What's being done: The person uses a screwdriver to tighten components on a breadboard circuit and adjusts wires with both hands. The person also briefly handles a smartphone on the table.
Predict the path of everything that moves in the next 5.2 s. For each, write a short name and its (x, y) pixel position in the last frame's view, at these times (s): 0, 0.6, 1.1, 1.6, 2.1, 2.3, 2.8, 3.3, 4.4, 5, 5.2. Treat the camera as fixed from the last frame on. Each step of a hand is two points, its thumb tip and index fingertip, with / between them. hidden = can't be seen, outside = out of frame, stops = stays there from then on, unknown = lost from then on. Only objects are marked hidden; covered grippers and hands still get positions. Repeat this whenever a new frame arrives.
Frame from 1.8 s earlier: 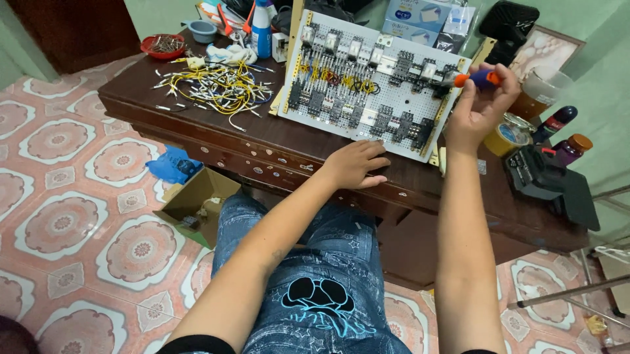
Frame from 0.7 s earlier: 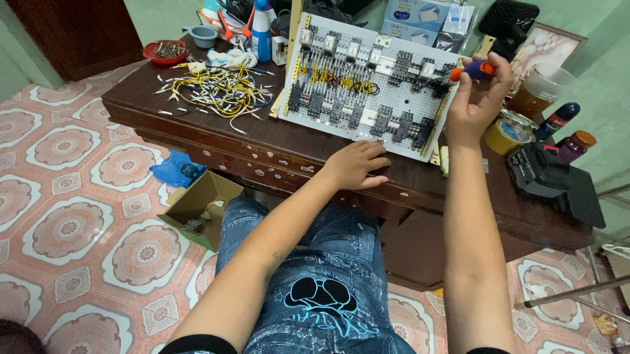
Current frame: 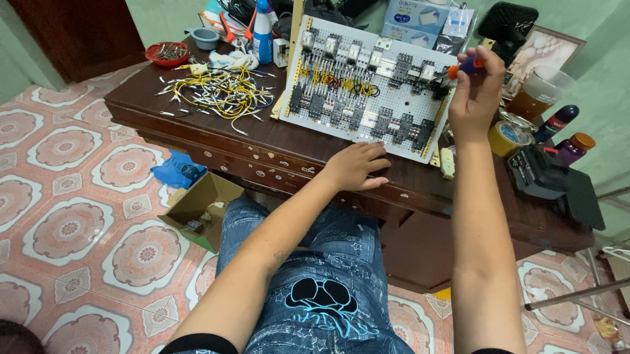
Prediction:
blue and orange screwdriver: (465, 68) (454, 73) (467, 68) (464, 77) (458, 73) (461, 70) (447, 68) (479, 79) (465, 76) (461, 79) (457, 80)
left hand: (386, 181)/(389, 163) (386, 180)/(388, 163) (386, 181)/(387, 164) (385, 181)/(388, 163) (367, 180)/(373, 165) (327, 129)/(323, 108) (299, 125)/(290, 95) stops
right hand: (465, 71)/(477, 50) (442, 72)/(460, 59) (450, 68)/(477, 44) (452, 70)/(480, 63) (445, 71)/(472, 62) (448, 72)/(475, 59) (437, 66)/(463, 60) (492, 77)/(505, 64) (470, 78)/(481, 63) (464, 82)/(475, 66) (457, 84)/(470, 67)

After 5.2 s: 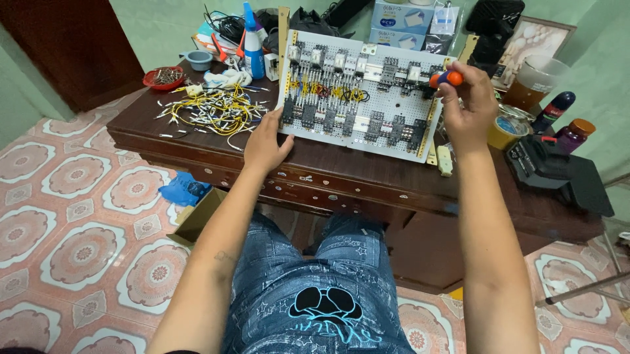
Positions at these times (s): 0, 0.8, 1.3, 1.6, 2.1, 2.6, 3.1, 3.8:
blue and orange screwdriver: (443, 79) (440, 76) (435, 75) (439, 81) (447, 71) (440, 70) (439, 79) (465, 76)
right hand: (443, 83)/(454, 66) (431, 75)/(444, 72) (431, 75)/(431, 56) (422, 75)/(450, 73) (431, 67)/(458, 65) (436, 73)/(448, 59) (423, 80)/(455, 73) (478, 67)/(491, 54)

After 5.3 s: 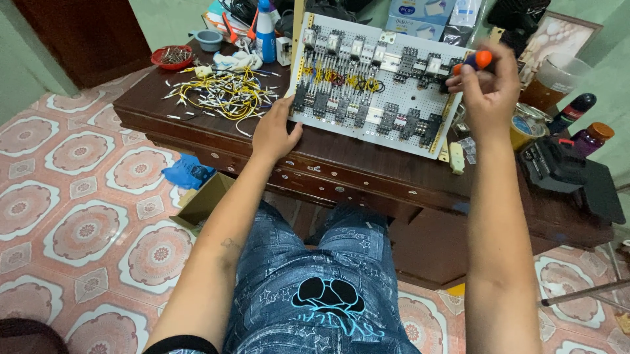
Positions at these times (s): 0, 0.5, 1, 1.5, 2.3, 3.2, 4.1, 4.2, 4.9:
blue and orange screwdriver: (470, 64) (474, 64) (464, 78) (468, 65) (464, 80) (356, 178) (257, 115) (258, 105) (254, 98)
black smartphone: (602, 191) (602, 191) (602, 191) (602, 191) (602, 191) (602, 191) (602, 191) (602, 191) (613, 181)
left hand: (301, 122)/(293, 96) (301, 123)/(293, 96) (300, 122)/(292, 96) (300, 122)/(292, 97) (300, 122)/(292, 96) (298, 136)/(293, 119) (265, 125)/(254, 102) (269, 113)/(262, 95) (264, 105)/(257, 91)
right hand: (464, 69)/(481, 44) (465, 71)/(484, 47) (452, 84)/(471, 69) (456, 69)/(485, 58) (437, 68)/(472, 76) (349, 178)/(347, 157) (587, 176)/(626, 173) (592, 177)/(621, 178) (569, 185)/(604, 190)

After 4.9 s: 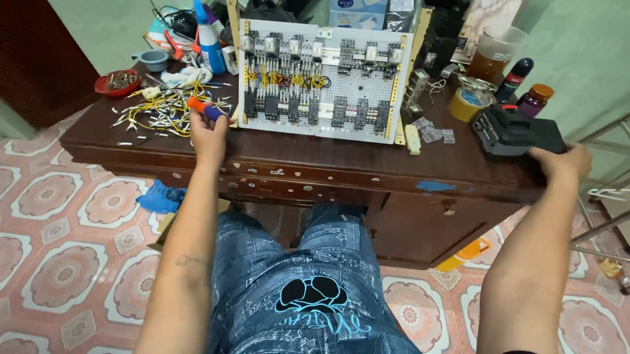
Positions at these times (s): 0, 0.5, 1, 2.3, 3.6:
blue and orange screwdriver: (210, 111) (216, 113) (220, 113) (217, 114) (288, 123)
left hand: (222, 117)/(211, 104) (228, 117)/(218, 106) (230, 117)/(221, 105) (226, 120)/(214, 95) (288, 135)/(286, 117)
right hand: (528, 148)/(559, 147) (530, 149)/(567, 145) (535, 150)/(573, 143) (544, 138)/(572, 126) (312, 123)/(322, 99)

